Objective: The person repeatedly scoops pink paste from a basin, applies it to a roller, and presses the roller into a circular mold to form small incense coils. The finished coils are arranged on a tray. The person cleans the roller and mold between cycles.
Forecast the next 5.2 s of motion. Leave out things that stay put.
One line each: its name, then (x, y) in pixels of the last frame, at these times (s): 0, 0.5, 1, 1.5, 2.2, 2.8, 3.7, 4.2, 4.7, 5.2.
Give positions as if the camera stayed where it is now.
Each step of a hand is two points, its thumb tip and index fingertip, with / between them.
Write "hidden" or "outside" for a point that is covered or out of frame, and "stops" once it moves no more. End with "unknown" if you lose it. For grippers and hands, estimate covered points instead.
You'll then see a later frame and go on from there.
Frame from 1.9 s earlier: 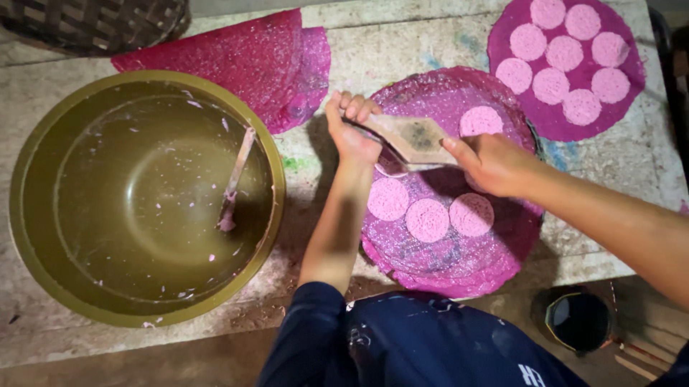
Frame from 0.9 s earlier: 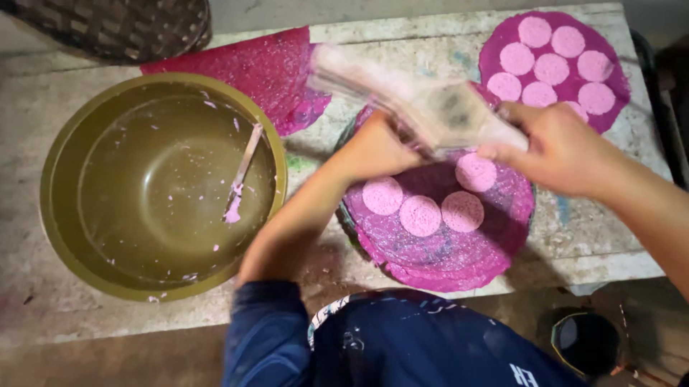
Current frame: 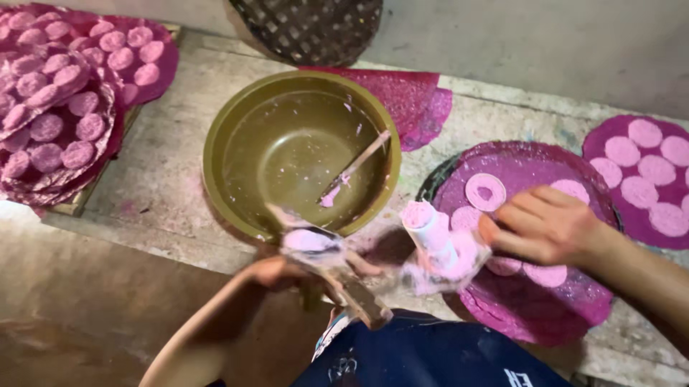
wooden press handle with white plunger: (447, 256) (373, 199) (240, 149) (228, 139) (380, 162) (377, 111) (359, 122) (363, 115) (344, 114) (351, 121)
wooden press handle with brass barrel: (314, 247) (315, 233) (228, 217) (233, 204) (357, 205) (377, 173) (347, 181) (344, 182) (335, 178) (336, 185)
flat wooden spatula stick: (354, 168) (354, 168) (352, 174) (337, 203) (382, 200) (412, 197) (352, 157) (363, 151) (350, 152) (354, 146)
left hand: (342, 281)/(371, 268) (332, 260)/(348, 244) (262, 222)/(262, 217) (256, 202)/(247, 193) (364, 204)/(356, 175) (386, 179)/(370, 149) (365, 177)/(352, 162) (368, 179)/(347, 146) (360, 172)/(339, 143) (363, 180)/(355, 162)
right hand: (487, 232)/(486, 228) (406, 229)/(381, 234) (357, 171)/(333, 151) (346, 197)/(334, 199) (397, 211)/(391, 204) (435, 225)/(430, 199) (415, 213)/(388, 175) (399, 195)/(389, 203) (389, 196)/(396, 195) (393, 190)/(382, 201)

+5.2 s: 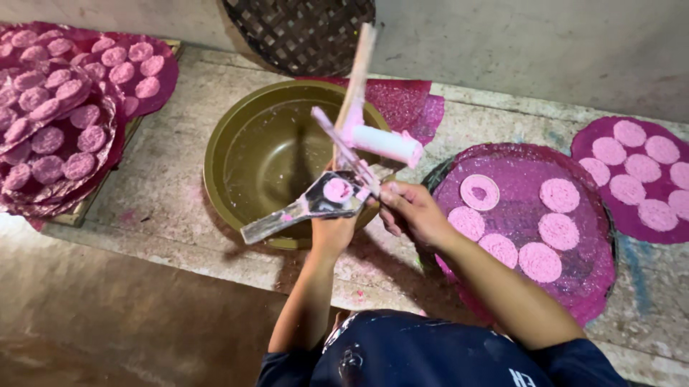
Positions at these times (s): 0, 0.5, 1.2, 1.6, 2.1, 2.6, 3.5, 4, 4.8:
wooden press handle with white plunger: (349, 131) (357, 128) (338, 113) (349, 116) (362, 131) (330, 146) (357, 129) (379, 168) (379, 166)
wooden press handle with brass barrel: (336, 192) (334, 189) (328, 171) (341, 168) (348, 181) (290, 195) (311, 187) (320, 203) (327, 213)
flat wooden spatula stick: (353, 158) (369, 172) (391, 199) (383, 219) (402, 198) (424, 177) (454, 161) (428, 196) (437, 209)
left hand: (362, 187)/(353, 170) (362, 190)/(352, 170) (341, 170)/(308, 127) (355, 173)/(321, 128) (359, 172)/(327, 128) (319, 214)/(318, 189) (343, 210)/(347, 184) (337, 228)/(348, 207) (345, 245)/(355, 222)
right hand: (392, 198)/(382, 209) (398, 196)/(385, 220) (419, 229)/(411, 204) (416, 231)/(408, 212) (433, 217)/(424, 205) (496, 195)/(462, 162) (469, 192)/(456, 170) (469, 226)/(452, 205) (470, 224)/(450, 209)

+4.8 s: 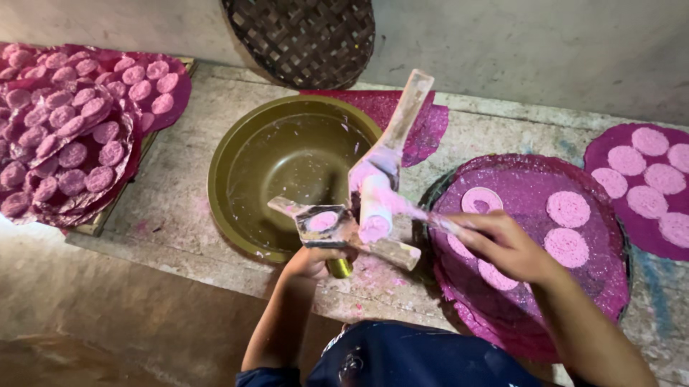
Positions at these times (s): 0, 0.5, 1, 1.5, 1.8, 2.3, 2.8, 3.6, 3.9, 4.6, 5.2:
wooden press handle with white plunger: (375, 175) (394, 185) (396, 197) (392, 199) (374, 179) (383, 172) (377, 160) (379, 162) (376, 168) (210, 170) (510, 222)
wooden press handle with brass barrel: (324, 224) (334, 231) (335, 242) (337, 237) (325, 223) (374, 238) (375, 223) (375, 225) (365, 224) (223, 230) (410, 270)
flat wooden spatula stick: (431, 218) (434, 205) (464, 207) (464, 207) (448, 224) (444, 194) (429, 187) (434, 186) (426, 225) (345, 219) (338, 176)
left hand: (342, 256)/(352, 232) (336, 260)/(366, 245) (346, 277)/(361, 263) (350, 268)/(367, 261) (346, 249)/(357, 233) (397, 240)/(361, 180) (398, 230)/(353, 176) (394, 233)/(355, 179) (376, 221)/(358, 181) (253, 233)/(239, 215) (417, 299)/(429, 259)
right hand: (464, 234)/(444, 218) (474, 213)/(462, 196) (503, 225)/(477, 201) (500, 228)/(487, 201) (488, 238)/(475, 210) (466, 217)/(464, 223) (463, 219)/(450, 188) (461, 214)/(454, 187) (458, 234)/(441, 214) (370, 227)/(361, 213) (523, 228)/(523, 177)

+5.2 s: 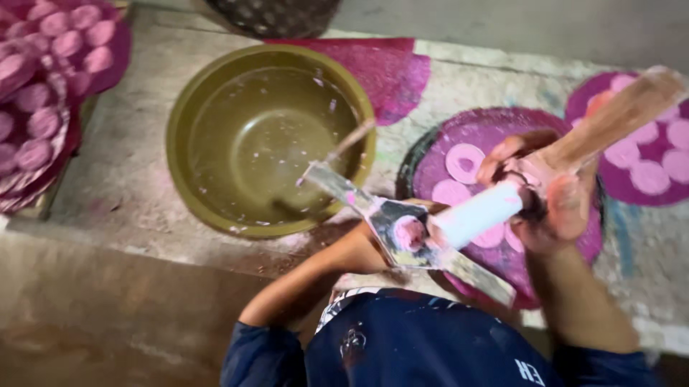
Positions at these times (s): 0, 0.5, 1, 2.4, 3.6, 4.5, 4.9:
wooden press handle with white plunger: (530, 185) (494, 247) (543, 168) (677, 189) (530, 168) (510, 165) (523, 158)
wooden press handle with brass barrel: (407, 233) (456, 254) (500, 186) (611, 166) (499, 175) (485, 175) (499, 169)
thin white ring mold: (465, 162) (465, 162) hidden (466, 158) (491, 181) stops
left hand: (415, 262)/(427, 221) (484, 283)/(492, 251) (448, 85)/(511, 61) (470, 183)/(456, 125) (454, 97)/(474, 110) (454, 98)/(465, 111) (467, 97)/(477, 107)
right hand: (548, 192)/(547, 133) (495, 261)/(503, 224) (568, 197)/(525, 212) outside/(600, 187) (556, 188)/(545, 231) (531, 185)/(521, 211) (546, 177)/(541, 207)

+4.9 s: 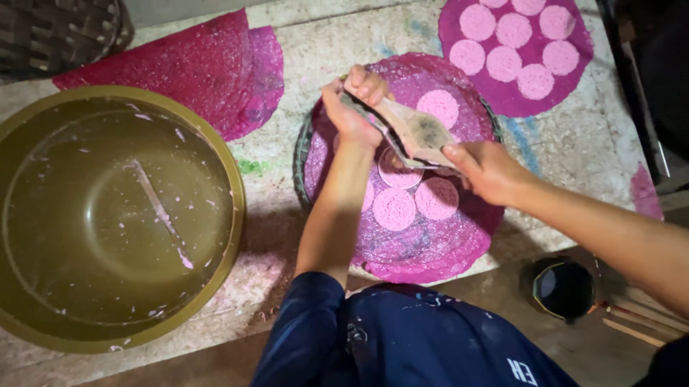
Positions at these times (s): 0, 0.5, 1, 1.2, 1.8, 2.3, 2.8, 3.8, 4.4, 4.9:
wooden press handle with white plunger: (423, 133) (421, 151) (556, 153) (567, 155) (481, 124) (409, 102) (431, 84) (430, 364) (246, 349) (47, 287)
wooden press handle with brass barrel: (404, 153) (390, 162) (524, 140) (538, 141) (457, 142) (393, 125) (417, 107) (379, 345) outside (86, 369)
flat wooden spatula stick: (163, 214) (163, 214) (163, 214) (163, 214) (163, 214) (163, 214) (163, 214) (163, 214) (163, 214) (176, 210)
thin white ring mold: (401, 169) (401, 169) (411, 168) (406, 140) (396, 126) stops
left hand: (340, 83)/(356, 91) (334, 93)/(358, 88) (418, 189)/(392, 134) (411, 166)/(381, 110) (396, 92)/(390, 67) (329, 42)/(342, 66) (361, 31)/(371, 47) (395, 288)/(394, 254) outside/(209, 372) (125, 360)/(106, 346)
right hand: (452, 149)/(457, 175) (448, 173)/(443, 183) (574, 197)/(517, 192) (583, 196)/(525, 188) (512, 153)/(489, 184) (436, 112)/(439, 129) (458, 98)/(466, 105) (463, 342)/(439, 282) (225, 330)/(208, 325) (178, 198)/(148, 205)

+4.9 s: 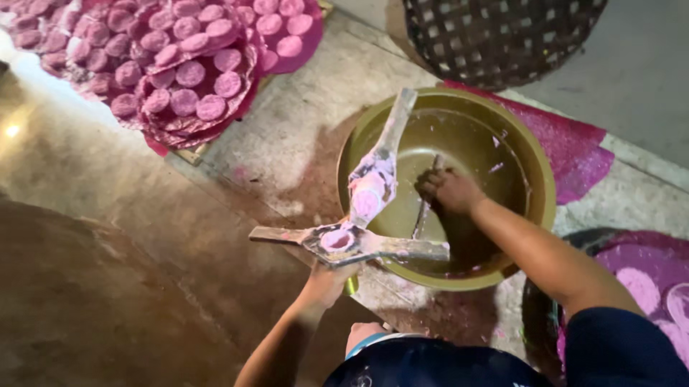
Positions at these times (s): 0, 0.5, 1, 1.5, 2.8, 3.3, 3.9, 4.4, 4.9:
wooden press handle with white plunger: (374, 181) (419, 174) (591, 216) (660, 248) (649, 182) (659, 191) (681, 222) (575, 151) (595, 229)
wooden press handle with brass barrel: (338, 242) (386, 234) (526, 269) (598, 305) (592, 247) (591, 247) (599, 263) (513, 211) (503, 258)
flat wooden spatula stick: (427, 199) (548, 201) (636, 305) outside (585, 293) (585, 278) (636, 298) outside outside
left hand: (359, 259)/(358, 241) (418, 244)/(406, 202) (552, 300)/(552, 237) (598, 305)/(605, 241) (585, 243)/(590, 188) (582, 240)/(597, 183) (589, 246)/(623, 195) (530, 249)/(535, 220) (507, 294)/(522, 266)
right hand: (437, 194)/(417, 181) (578, 240)/(566, 212) (660, 354)/(664, 321) outside (597, 331)/(598, 297) (592, 315)/(589, 288) (663, 336)/(646, 307) outside outside

